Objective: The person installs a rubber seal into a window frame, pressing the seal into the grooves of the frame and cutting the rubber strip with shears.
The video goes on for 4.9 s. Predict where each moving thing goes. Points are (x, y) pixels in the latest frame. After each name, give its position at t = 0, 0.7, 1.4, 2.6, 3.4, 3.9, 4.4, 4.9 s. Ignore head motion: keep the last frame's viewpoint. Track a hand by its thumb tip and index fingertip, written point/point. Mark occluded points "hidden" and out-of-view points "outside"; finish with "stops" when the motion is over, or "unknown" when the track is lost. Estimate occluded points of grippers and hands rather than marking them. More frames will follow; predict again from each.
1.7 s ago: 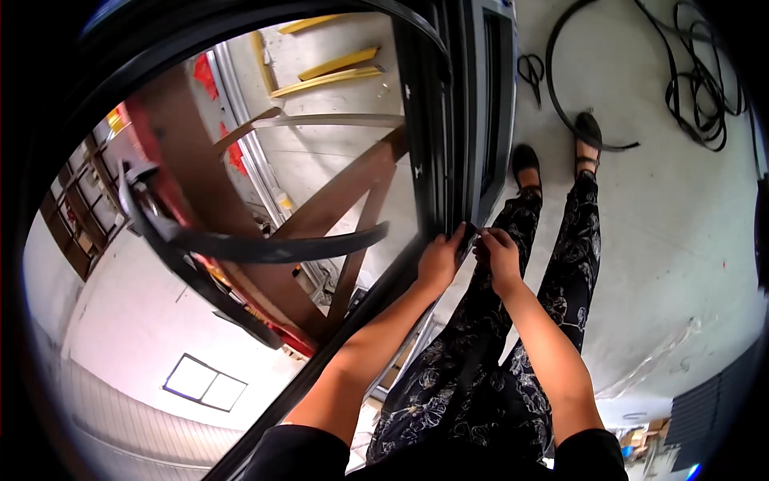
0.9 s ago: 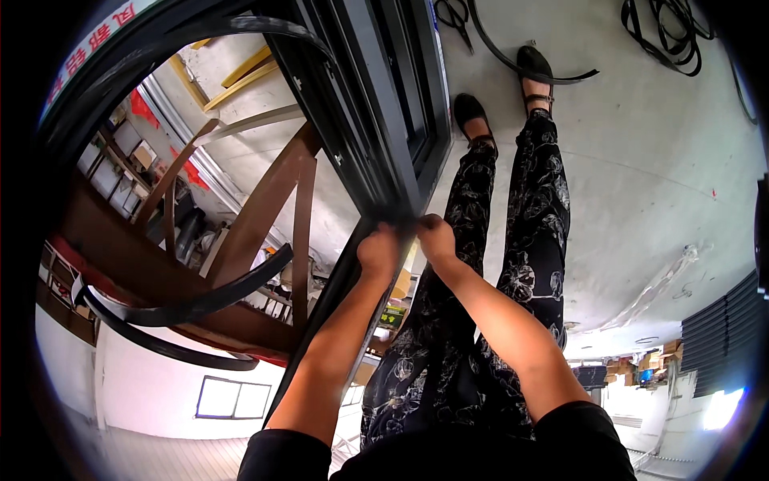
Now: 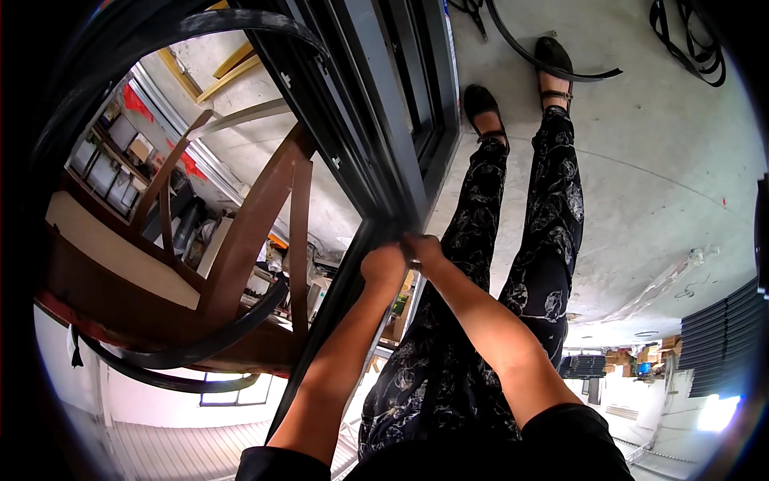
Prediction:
left hand: (399, 243)/(394, 255) (399, 249)/(398, 255) (400, 248)/(396, 251) (386, 277)/(388, 258) (390, 281)/(391, 269) (396, 260)/(397, 247) (391, 280)/(392, 266) (388, 289)/(389, 275)

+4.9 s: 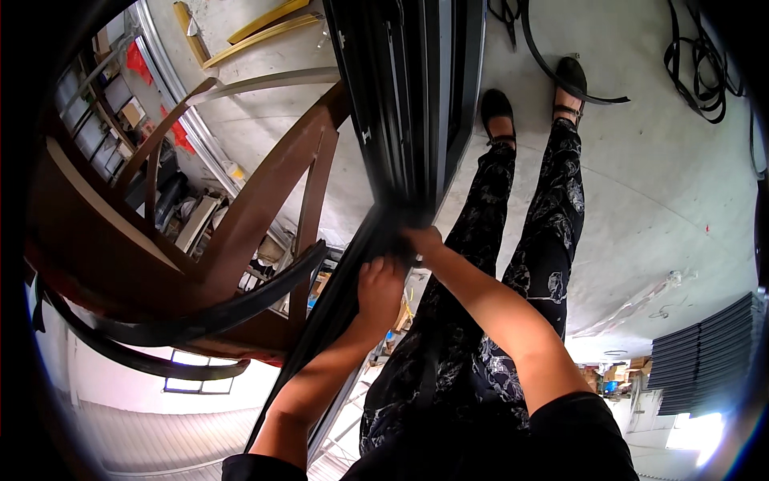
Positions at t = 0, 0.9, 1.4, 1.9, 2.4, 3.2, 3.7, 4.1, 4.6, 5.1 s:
left hand: (396, 273)/(399, 259) (393, 275)/(394, 261) (393, 275)/(396, 260) (375, 298)/(380, 281) (379, 297)/(383, 280) (374, 304)/(382, 288) (371, 303)/(380, 293) (356, 305)/(364, 290) (344, 279)/(344, 267) (362, 253)/(360, 247)
right hand: (400, 226)/(406, 232) (405, 235)/(411, 240) (398, 244)/(411, 247) (393, 250)/(403, 253) (389, 260)/(403, 255) (380, 264)/(390, 267) (377, 262)/(404, 260) (376, 268)/(406, 262) (370, 276)/(405, 269) (378, 258)/(395, 261)

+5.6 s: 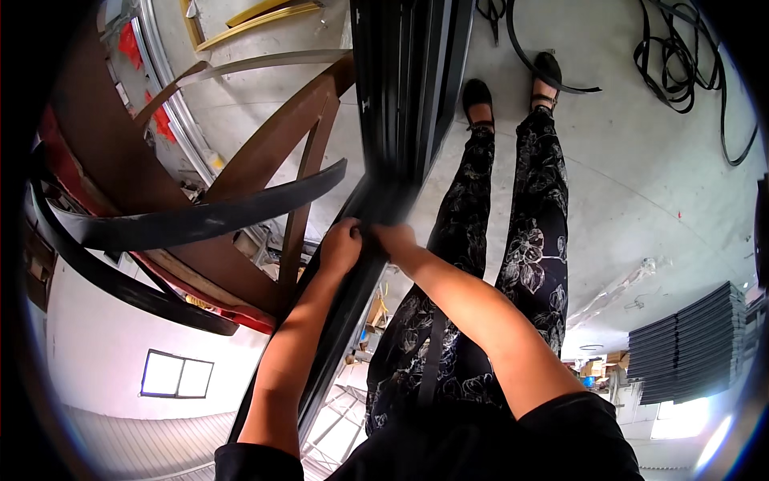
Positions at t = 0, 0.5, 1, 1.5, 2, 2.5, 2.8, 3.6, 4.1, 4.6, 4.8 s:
left hand: (355, 228)/(355, 220) (357, 238)/(354, 225) (368, 228)/(357, 219) (373, 226)/(365, 217) (374, 226)/(364, 216) (375, 227)/(366, 211) (371, 208)/(365, 206) (384, 176)/(383, 172) (334, 48)/(325, 41) (340, 13)/(320, 8) outside
right hand: (371, 227)/(379, 237) (372, 219)/(387, 233) (380, 232)/(377, 243) (377, 239)/(383, 249) (374, 248)/(383, 253) (370, 258)/(379, 254) (369, 249)/(379, 250) (461, 167)/(461, 170) (500, 171)/(493, 171) (600, 159)/(591, 160) (571, 166)/(564, 166)

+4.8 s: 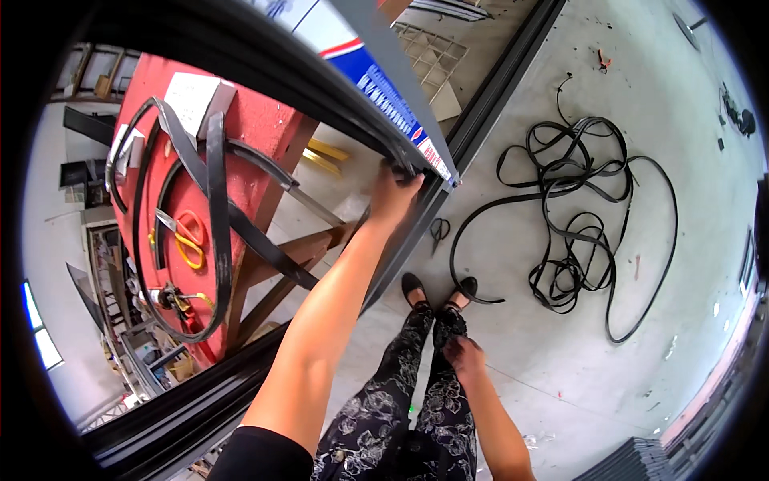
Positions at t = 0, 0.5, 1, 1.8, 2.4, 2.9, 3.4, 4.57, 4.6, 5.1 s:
black scissors: (439, 232) (439, 232) (439, 232) (444, 229) (459, 250) (476, 273) (464, 261) (479, 266) (478, 267) (474, 271)
black rubber seal length: (387, 147) (398, 151) (373, 175) (387, 186) (392, 189) (387, 181) (407, 196) (419, 210) (418, 210) (416, 218)
left hand: (420, 178)/(404, 168) (427, 204)/(424, 200) (427, 195)/(425, 192) (435, 196)/(430, 185) (438, 191)/(431, 182) (439, 185)/(431, 179) (467, 216)/(460, 219) (481, 235)/(479, 243) (480, 235)/(478, 242) (476, 244)/(472, 249)
right hand: (461, 338)/(457, 338) (440, 313)/(436, 310) (459, 322)/(454, 322) (438, 238)/(437, 235) (460, 260)/(462, 258) (460, 289)/(459, 282) (442, 267)/(445, 267) (459, 267)/(458, 278) (457, 268)/(457, 279) (454, 270)/(453, 282)

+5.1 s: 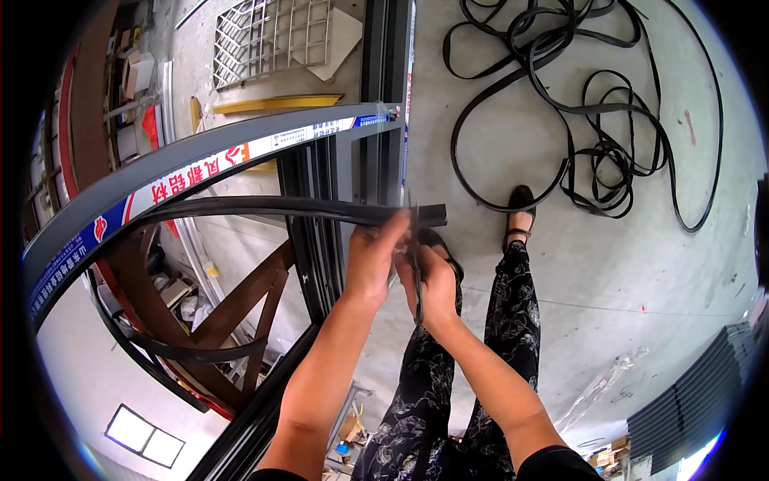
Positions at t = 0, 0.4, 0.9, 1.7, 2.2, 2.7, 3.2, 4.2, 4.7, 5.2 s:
black scissors: (416, 259) (415, 265) (452, 266) (119, 377) hidden hidden hidden hidden (138, 271) (105, 293)
black rubber seal length: (322, 208) (319, 212) (256, 201) (234, 194) (236, 168) (236, 181) hidden hidden hidden hidden
left hand: (404, 213)/(405, 221) (399, 225)/(402, 227) (357, 214)/(353, 223) (329, 223)/(321, 227) (334, 183)/(325, 183) (332, 179)/(318, 178) (292, 395)/(280, 378) (190, 407)/(188, 396) (192, 401)/(194, 394) (239, 417)/(241, 409)
right hand: (400, 257)/(412, 269) (396, 271)/(405, 278) (435, 287)/(440, 274) (172, 445)/(155, 428) (359, 285)/(356, 277) (415, 308)/(413, 297) (483, 344)/(488, 317) (145, 354)/(148, 333) (146, 317)/(142, 295) (97, 322)/(103, 317)

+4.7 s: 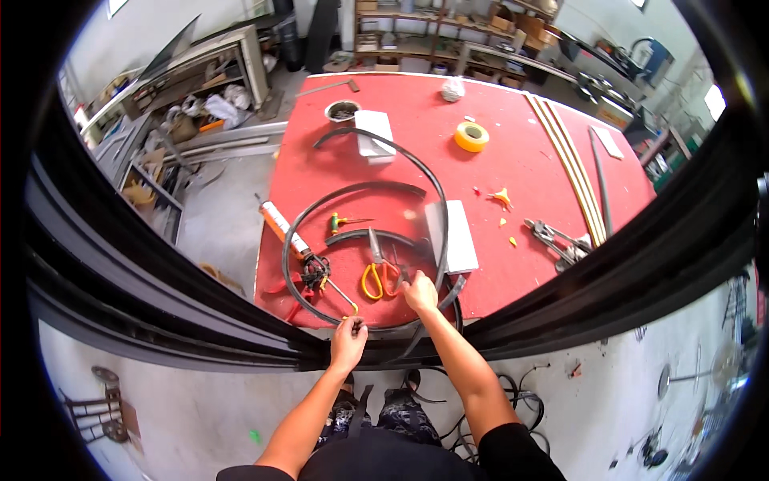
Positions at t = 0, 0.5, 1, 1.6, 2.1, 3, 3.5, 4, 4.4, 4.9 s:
black scissors: (415, 253) (412, 210) (399, 212) (399, 212) hidden hidden hidden hidden hidden hidden
shears with yellow and red handles: (379, 268) (379, 268) (376, 267) (424, 406) (396, 471) (423, 446) (433, 438) (436, 429) (476, 406) (455, 384)
long tangled black rubber strip: (505, 403) (505, 403) (505, 403) (505, 403) (505, 403) (492, 422) (501, 413) (486, 403) (448, 397) (437, 398)
left hand: (365, 327)/(361, 322) (348, 356)/(345, 351) (342, 362)/(340, 356) (338, 394)/(340, 390) (357, 442)/(357, 442) (399, 435)/(399, 433) (442, 430)/(436, 424) (374, 401)/(380, 411) (318, 381)/(328, 388) (329, 363)/(333, 362)
right hand: (406, 281)/(415, 277) (416, 223)/(412, 224) (383, 275)/(387, 267) (407, 407)/(416, 397) (397, 467)/(399, 469) (423, 443)/(435, 442) (425, 442)/(435, 434) (451, 418)/(441, 420) (489, 399)/(484, 391) (463, 374)/(459, 373)

